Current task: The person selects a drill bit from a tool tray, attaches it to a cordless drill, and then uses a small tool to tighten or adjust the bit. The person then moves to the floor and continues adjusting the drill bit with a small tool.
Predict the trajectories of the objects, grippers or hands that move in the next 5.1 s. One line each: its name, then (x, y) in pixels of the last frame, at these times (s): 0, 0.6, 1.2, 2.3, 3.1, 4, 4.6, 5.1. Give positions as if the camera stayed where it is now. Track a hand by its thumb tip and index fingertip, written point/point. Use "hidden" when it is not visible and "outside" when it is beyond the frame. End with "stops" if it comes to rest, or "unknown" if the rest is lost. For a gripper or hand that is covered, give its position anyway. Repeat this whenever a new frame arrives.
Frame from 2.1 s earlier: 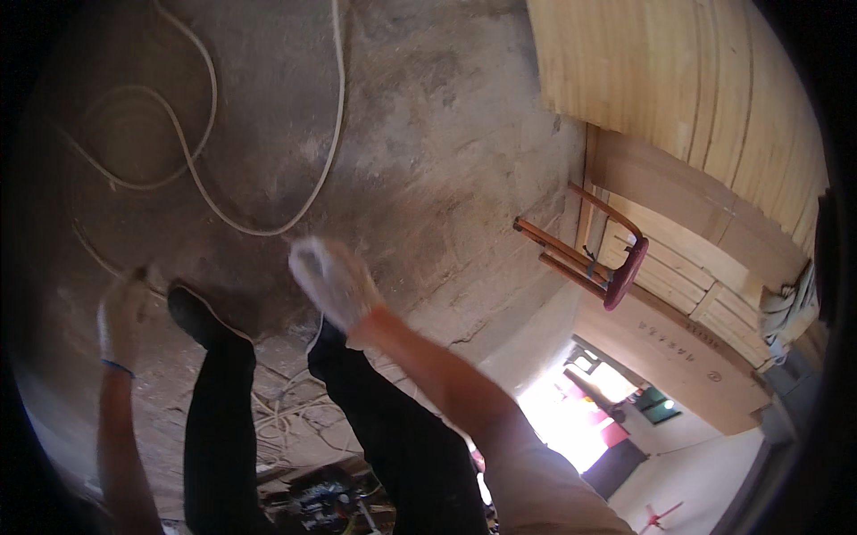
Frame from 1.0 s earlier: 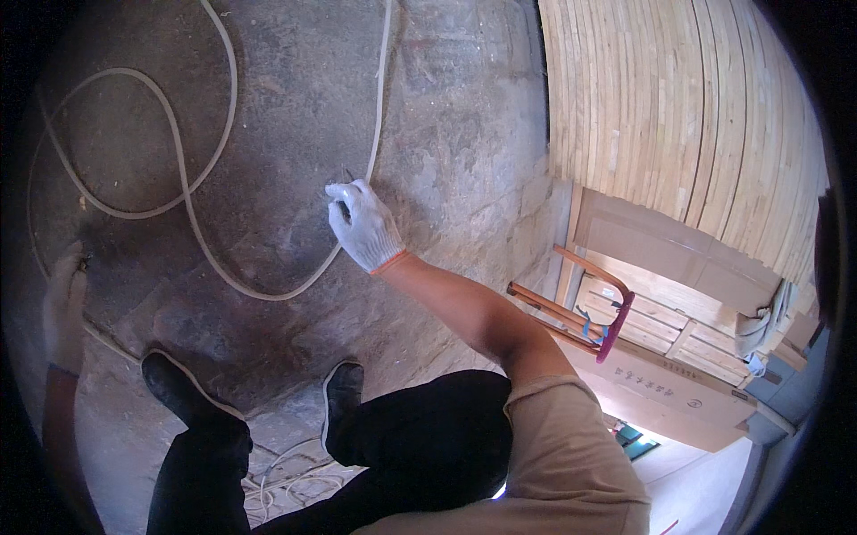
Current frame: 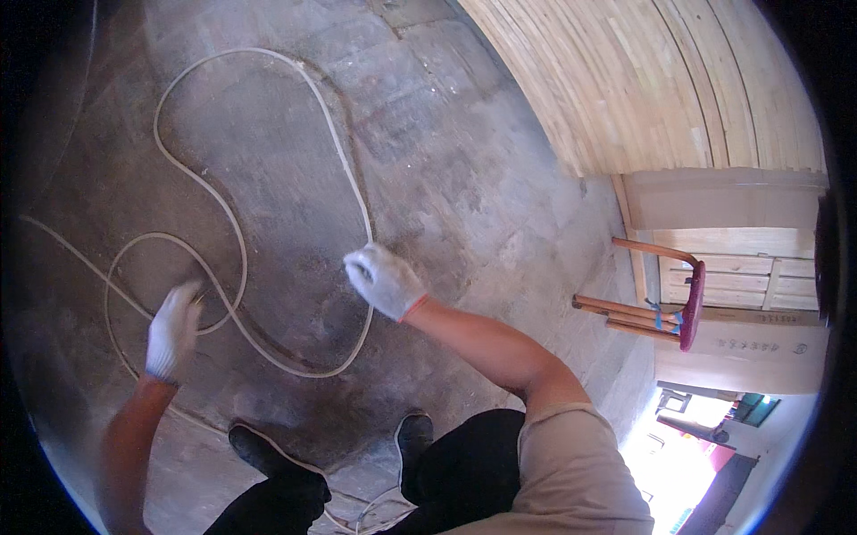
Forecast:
drill bit with brass stop collar: (198, 297) (326, 160) (329, 165) (325, 166) (269, 283) (179, 377) (149, 408) (146, 416)
small metal hex key: hidden hidden hidden hidden (309, 234) (196, 336) (179, 402) (193, 426)
left hand: (192, 306)/(193, 287) (317, 169)/(313, 157) (319, 175)/(315, 163) (317, 174)/(313, 163) (257, 292)/(273, 277) (203, 389)/(195, 369) (166, 424)/(186, 401) (165, 436)/(189, 415)
right hand: (352, 268)/(351, 262) (435, 82)/(435, 82) (433, 75)/(433, 76) (440, 101)/(431, 126) (329, 284)/(318, 260) (227, 381)/(209, 352) (209, 413)/(196, 409) (212, 429)/(211, 432)

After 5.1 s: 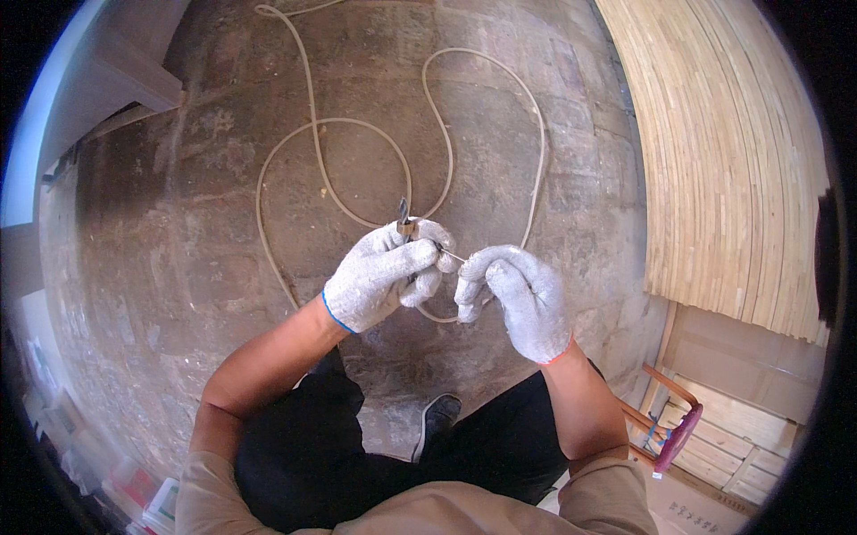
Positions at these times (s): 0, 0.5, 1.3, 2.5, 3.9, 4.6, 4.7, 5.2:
drill bit with brass stop collar: (404, 227) (409, 229) (415, 223) (426, 223) (433, 228) (427, 225) (425, 236) (436, 236)
small metal hex key: (455, 257) (458, 262) (457, 251) (467, 249) (472, 250) (479, 245) (479, 245) (468, 246)
left hand: (431, 246)/(443, 251) (426, 244)/(442, 262) (433, 234)/(445, 257) (445, 232)/(455, 255) (455, 244)/(458, 250) (421, 232)/(443, 216) (420, 236)/(445, 215) (431, 248)/(440, 215)
right hand: (491, 263)/(463, 269) (494, 266)/(466, 273) (483, 262)/(462, 265) (475, 283)/(462, 269) (487, 256)/(476, 250) stops

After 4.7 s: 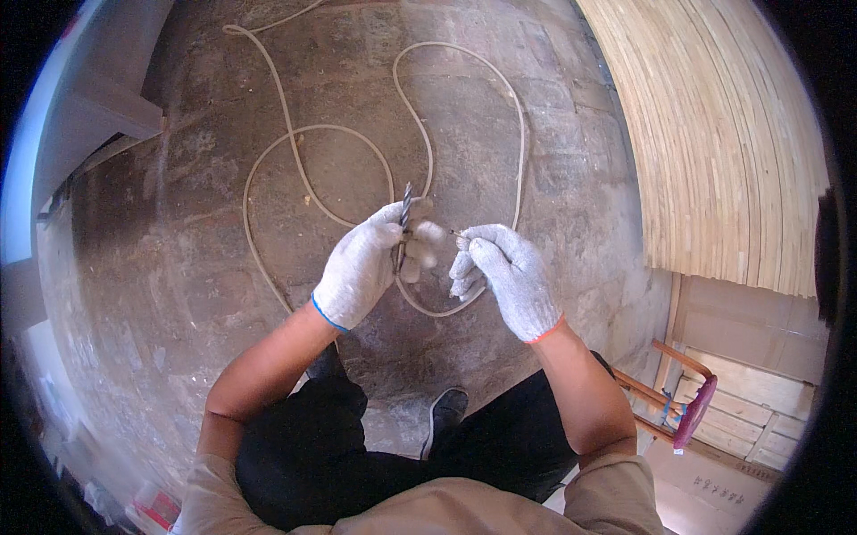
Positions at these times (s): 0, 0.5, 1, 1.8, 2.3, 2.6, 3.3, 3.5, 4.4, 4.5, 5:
drill bit with brass stop collar: (403, 230) (414, 229) (416, 230) (428, 236) (427, 232) (429, 231) (412, 229) (415, 229) (433, 242) (431, 241) (423, 231)
small metal hex key: (459, 233) (449, 236) (452, 239) (451, 243) (445, 245) (442, 245) (440, 254) stops
left hand: (397, 229)/(423, 207) (409, 240)/(417, 207) (405, 236)/(418, 214) (420, 245)/(425, 223) (420, 246)/(423, 222) (423, 243)/(427, 220) (399, 243)/(411, 215) (401, 239)/(413, 211) (417, 249)/(432, 225) (416, 248)/(431, 224) (409, 239)/(421, 215)
right hand: (475, 243)/(460, 242) (470, 244)/(456, 242) (466, 247)/(462, 241) (459, 252)/(466, 240) (457, 247)/(453, 249) (458, 243)/(446, 256) (452, 265)/(464, 242) (451, 266)/(465, 246) (454, 254)/(449, 262) stops

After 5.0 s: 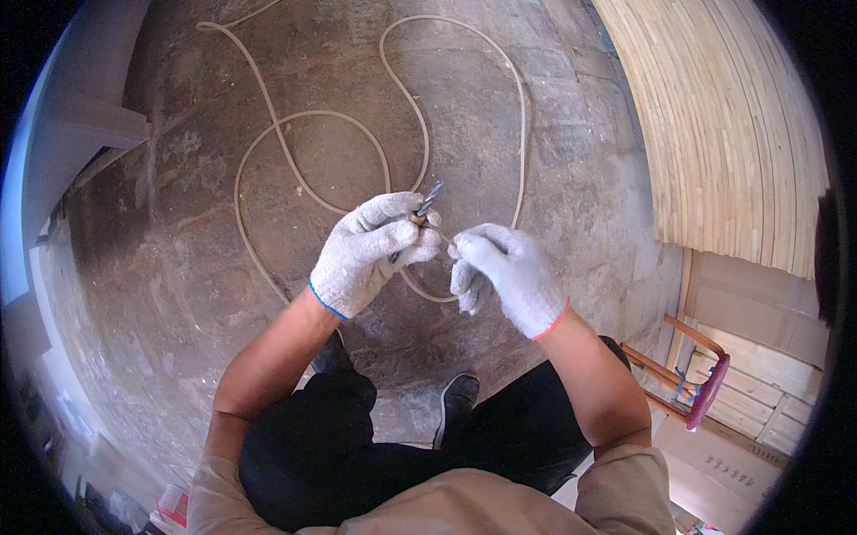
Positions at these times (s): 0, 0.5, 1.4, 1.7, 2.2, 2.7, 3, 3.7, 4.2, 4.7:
drill bit with brass stop collar: (419, 218) (421, 219) (449, 250) (452, 247) (471, 249) (455, 251) (421, 246) (319, 236) (322, 235) (344, 229)
small metal hex key: (443, 238) (445, 234) (408, 214) (408, 214) (408, 214) (408, 214) (408, 214) (410, 211) (443, 185) (441, 223)
left hand: (405, 229)/(417, 201) (403, 221)/(419, 201) (432, 238)/(453, 241) (436, 234)/(453, 243) (449, 237)/(463, 244) (440, 239)/(459, 242) (402, 237)/(426, 237) (308, 237)/(324, 227) (312, 235)/(328, 222) (334, 239)/(351, 219)
right hand: (460, 243)/(452, 253) (459, 243)/(450, 256) (482, 204)/(474, 213) (481, 206)/(475, 221) (482, 220)/(473, 228) (473, 214)/(469, 224) (462, 204)/(457, 214) (420, 214)/(425, 209) (451, 204)/(455, 198) (453, 232)/(451, 229)

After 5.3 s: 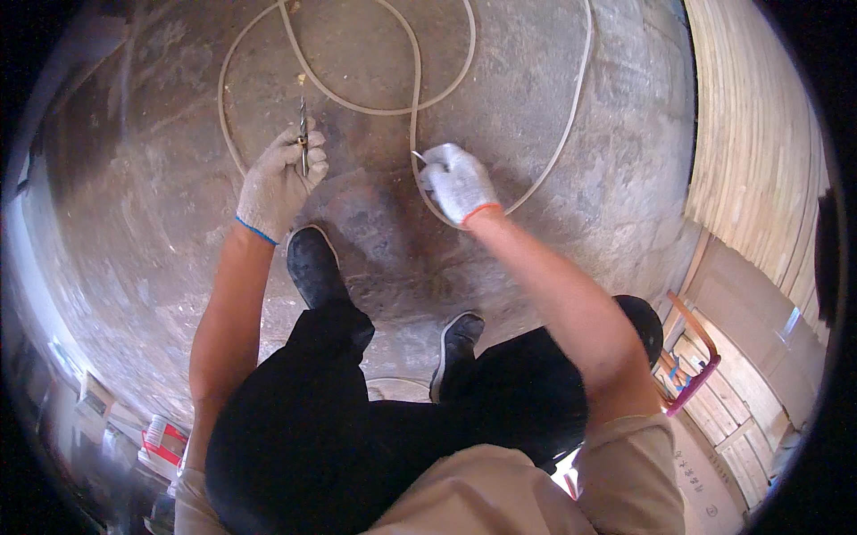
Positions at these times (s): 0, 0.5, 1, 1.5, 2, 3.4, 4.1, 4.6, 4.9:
drill bit with brass stop collar: (304, 139) (307, 141) (334, 129) (341, 126) (350, 132) (365, 123) (370, 119) (350, 152) (370, 175)
small metal hex key: (419, 156) (401, 151) (437, 109) (412, 116) hidden (420, 144) (423, 152) hidden hidden
left hand: (297, 149)/(312, 126) (298, 151)/(313, 127) (330, 144)/(346, 119) (350, 141)/(357, 125) (376, 142)/(376, 128) (380, 137)/(399, 143) (390, 134)/(410, 140) (362, 159)/(376, 158) (379, 193)/(385, 195)
right hand: (427, 167)/(425, 161) (401, 167)/(401, 157) (433, 129)/(431, 118) (409, 120)/(415, 114) (393, 131)/(386, 141) (441, 154)/(441, 137) (448, 165)/(449, 149) (519, 129)/(504, 119) (510, 143)/(508, 137)

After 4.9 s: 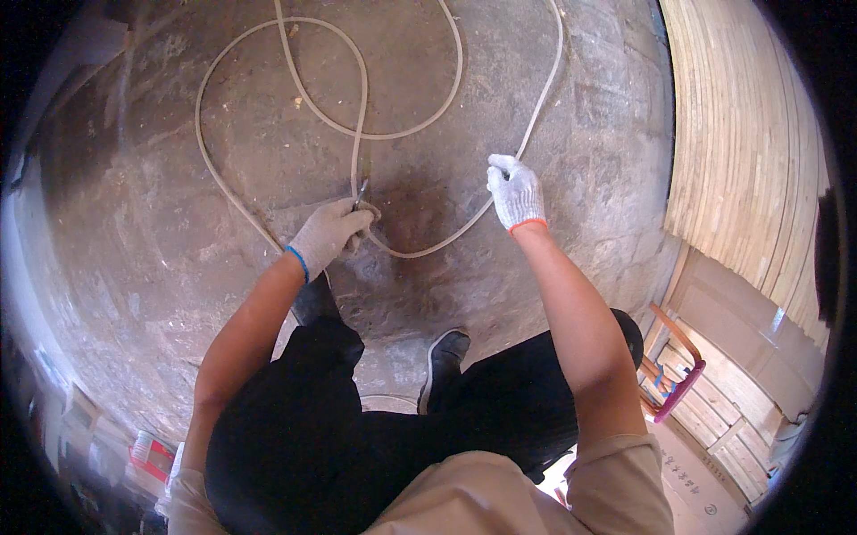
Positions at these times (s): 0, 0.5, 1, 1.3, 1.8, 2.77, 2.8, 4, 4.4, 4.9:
drill bit with brass stop collar: (359, 198) (311, 210) (261, 189) (263, 189) (309, 187) (375, 175) (372, 173) (374, 171) (376, 176) (385, 175)
small metal hex key: hidden hidden hidden hidden hidden (463, 175) (462, 175) (446, 189) (441, 190) (436, 185)
left hand: (368, 216)/(373, 218) (314, 189)/(323, 197) (271, 181)/(280, 190) (282, 183)/(289, 190) (332, 181)/(333, 187) (405, 202)/(416, 195) (405, 200)/(415, 193) (415, 202)/(418, 183) (410, 202)/(412, 185) (412, 201)/(414, 176)
right hand: (492, 167)/(490, 160) (514, 164)/(514, 161) (525, 178)/(520, 178) (523, 165)/(523, 163) (500, 147)/(501, 146) (478, 201)/(450, 175) (479, 201)/(453, 170) (474, 206)/(480, 182) (469, 209)/(469, 186) (460, 191)/(446, 190)

